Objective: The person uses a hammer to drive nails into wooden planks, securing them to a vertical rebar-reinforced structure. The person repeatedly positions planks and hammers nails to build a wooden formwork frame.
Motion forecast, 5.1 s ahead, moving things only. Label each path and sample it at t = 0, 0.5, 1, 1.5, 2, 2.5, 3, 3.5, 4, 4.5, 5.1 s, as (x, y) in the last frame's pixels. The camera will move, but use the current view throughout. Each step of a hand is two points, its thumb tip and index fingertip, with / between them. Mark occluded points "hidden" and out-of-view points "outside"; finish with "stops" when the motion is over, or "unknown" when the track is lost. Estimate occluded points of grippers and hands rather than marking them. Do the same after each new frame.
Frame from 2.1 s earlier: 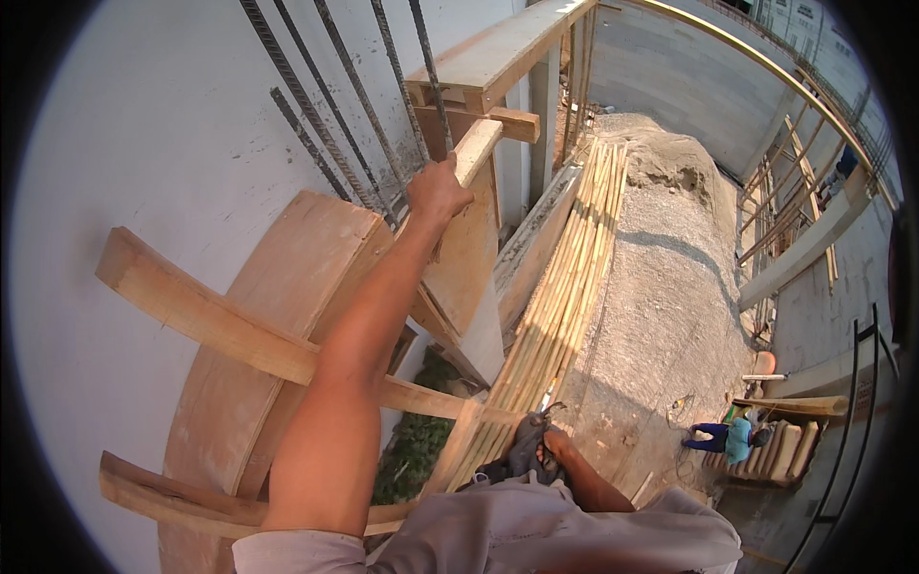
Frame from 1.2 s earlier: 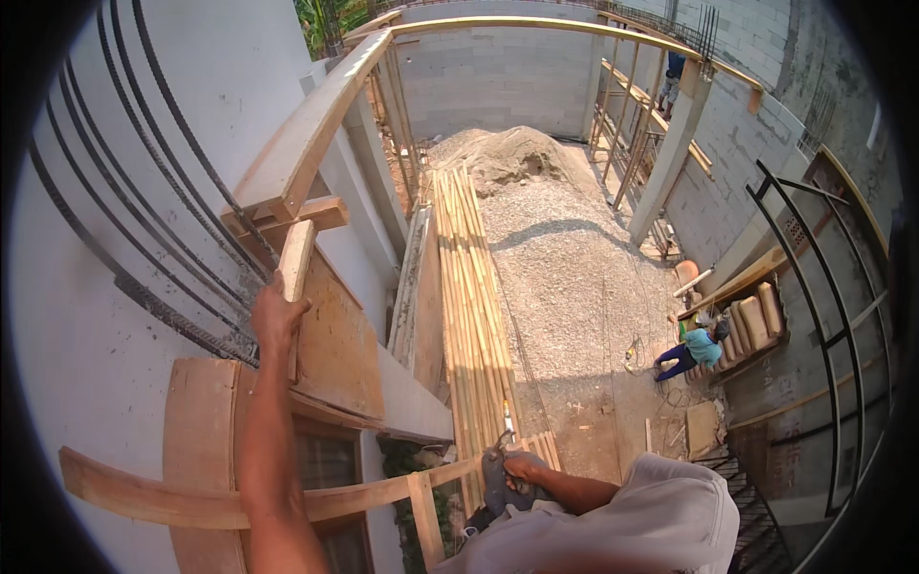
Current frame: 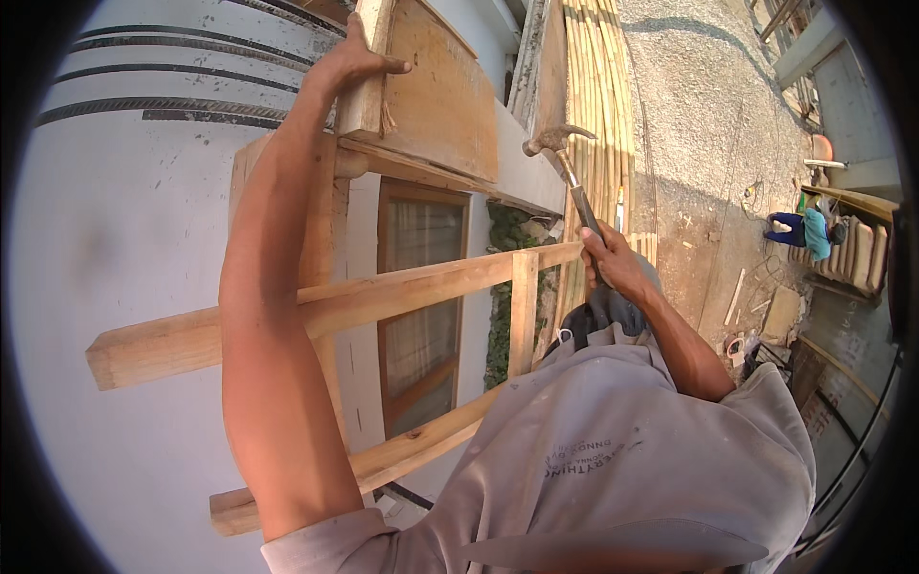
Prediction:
claw hammer: (577, 194) (492, 167) (498, 166) (462, 170) (564, 139) (465, 151) (452, 170) (453, 168) (459, 153) (447, 19) (484, 6)
left hand: (404, 71)/(355, 18) (384, 80)/(344, 23) (390, 76)/(345, 20) (390, 82)/(343, 26) (408, 55)/(348, 15) (398, 61)/(355, 11) stops
right hand: (585, 231)/(580, 238) (485, 181)/(485, 192) (491, 171)/(490, 188) (463, 188)/(463, 213) (527, 165)/(530, 185) (472, 170)/(479, 213) (467, 177)/(466, 228) (463, 177)/(466, 225) (467, 168)/(466, 206) (446, 26)/(444, 54) (482, 8)/(473, 35)

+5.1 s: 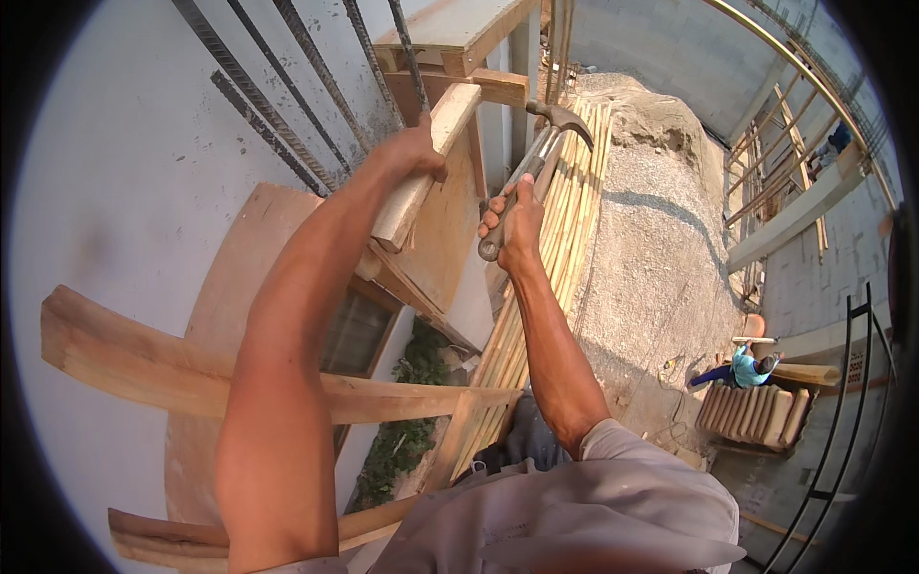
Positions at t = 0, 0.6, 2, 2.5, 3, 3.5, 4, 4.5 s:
claw hammer: (530, 172) (515, 280) (506, 328) (509, 321) (462, 329) (451, 335) (450, 322) (467, 296)
right hand: (528, 174)/(508, 192) (501, 269)/(486, 280) (484, 333)/(461, 336) (465, 312)/(452, 324) (449, 345)/(457, 335) (436, 348)/(435, 340) (440, 329)/(432, 326) (466, 304)/(448, 315)

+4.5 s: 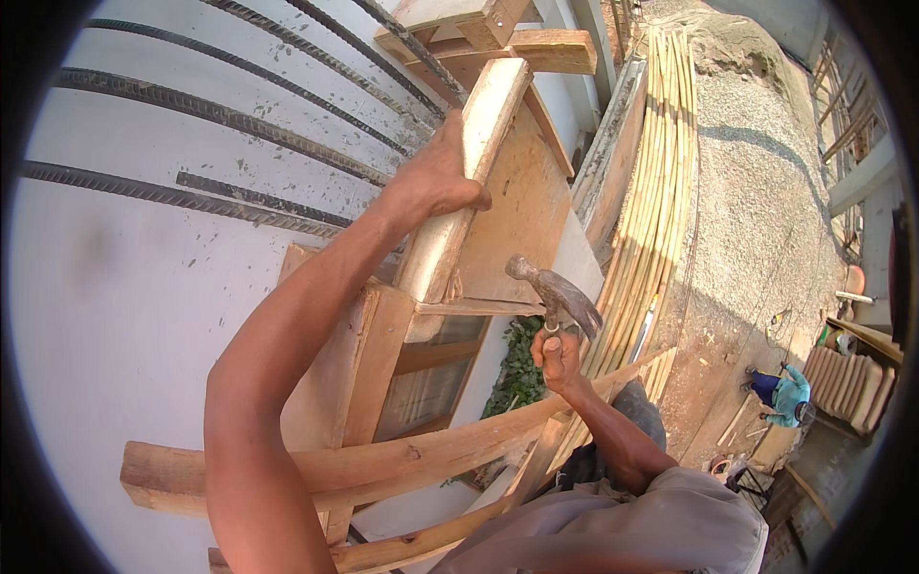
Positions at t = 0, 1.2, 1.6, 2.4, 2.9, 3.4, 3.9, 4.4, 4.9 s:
claw hammer: (553, 319) (587, 224) (564, 260) (570, 236) (560, 276) (587, 184) (571, 186) (566, 322) (550, 308)
left hand: (482, 199)/(456, 117) (477, 194)/(444, 110) (476, 189)/(453, 110) (468, 191)/(464, 118) (461, 191)/(455, 113) (462, 203)/(449, 114) (477, 197)/(447, 120) (476, 183)/(460, 125) (478, 179)/(462, 122)
right hand: (549, 334)/(533, 337) (586, 231)/(571, 252) (560, 263)/(556, 280) (562, 238)/(557, 255) (557, 281)/(550, 302) (566, 181)/(565, 181) (555, 185)/(556, 186) (563, 312)/(558, 330) (543, 310)/(541, 332)

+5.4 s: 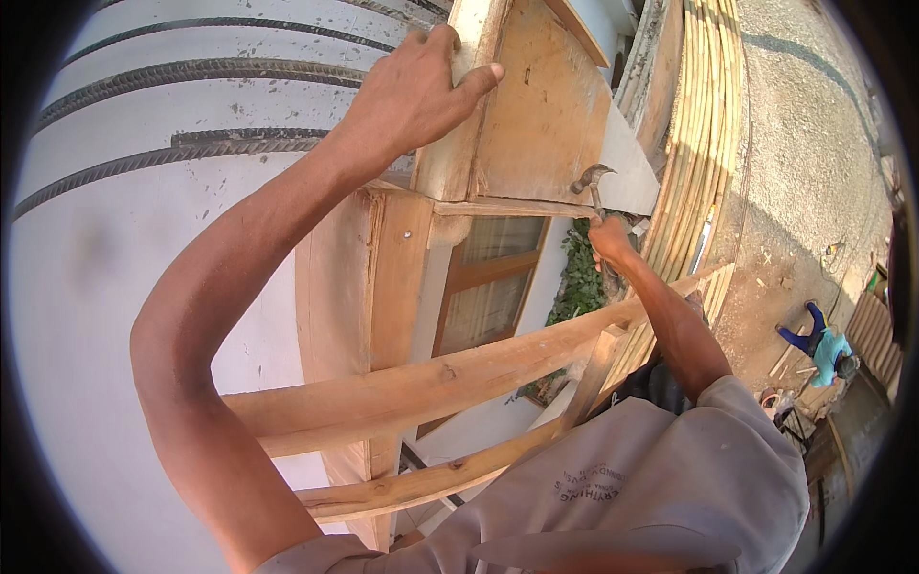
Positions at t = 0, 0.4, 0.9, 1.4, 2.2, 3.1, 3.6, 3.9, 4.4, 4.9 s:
claw hammer: (599, 210) (605, 213) (615, 218) (610, 208) (584, 216) (585, 225) (585, 230) (585, 231) (616, 230) (576, 258)
left hand: (496, 76)/(437, 42) (450, 135)/(398, 141) (283, 115)/(282, 73) (241, 136)/(243, 118) unknown
right hand: (592, 216)/(591, 236) (599, 214)/(601, 235) (606, 214)/(612, 235) (600, 208)/(604, 222) (566, 235)/(573, 239) (560, 236)/(569, 244) (563, 245)/(565, 256) (561, 246)/(566, 256) (580, 239)/(604, 256) (557, 306)/(603, 307)

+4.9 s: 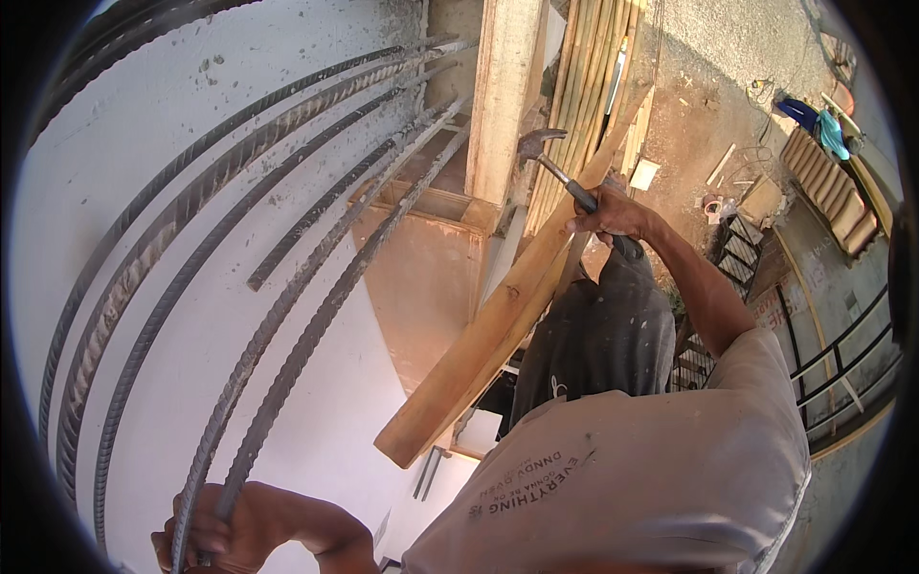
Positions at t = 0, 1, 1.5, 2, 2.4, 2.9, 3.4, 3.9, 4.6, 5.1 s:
claw hammer: (573, 188) (572, 168) (563, 176) (553, 194) (601, 178) (617, 169) (655, 252) (648, 288) (658, 281) (636, 257)
left hand: (169, 563)/(154, 533) (159, 564)/(141, 534) (162, 572)/(140, 536) outside/(141, 541) outside/(156, 551) (187, 552)/(150, 529) (153, 525)/(136, 493) (150, 552)/(156, 533) (419, 316)/(396, 290) (439, 257)/(413, 214)
right hand: (569, 224)/(597, 218) (562, 190)/(566, 188) (557, 203)/(561, 198) (556, 224)/(561, 221) (598, 225)/(596, 199) (610, 203)/(611, 191) (643, 282)/(646, 273) (633, 319)/(637, 307) (644, 304)/(646, 300) (625, 280)/(628, 275)

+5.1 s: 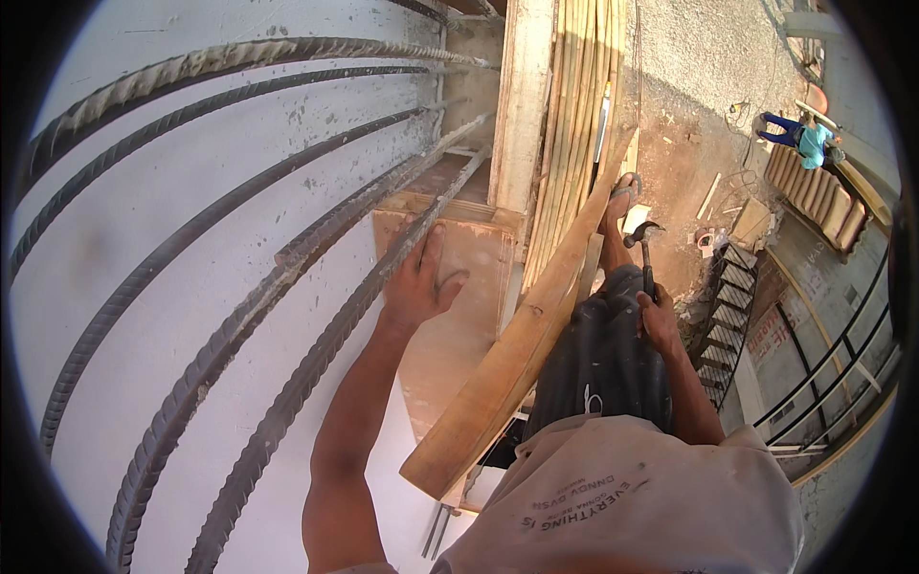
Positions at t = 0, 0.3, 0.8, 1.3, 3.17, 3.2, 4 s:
claw hammer: (648, 270) (638, 265) (600, 203) (568, 180) (559, 182) (559, 178) (558, 192)
left hand: (463, 274)/(438, 228) (462, 278)/(438, 231) (464, 275)/(439, 229) (467, 272)/(444, 226) (524, 191)/(490, 174) (524, 190)/(491, 175) (516, 187)/(487, 168)
right hand: (640, 294)/(641, 290) (633, 285)/(631, 290) (605, 215)/(600, 208) (566, 188)/(562, 186) (546, 198)/(547, 205) (545, 197)/(548, 205) (542, 216)/(548, 214)

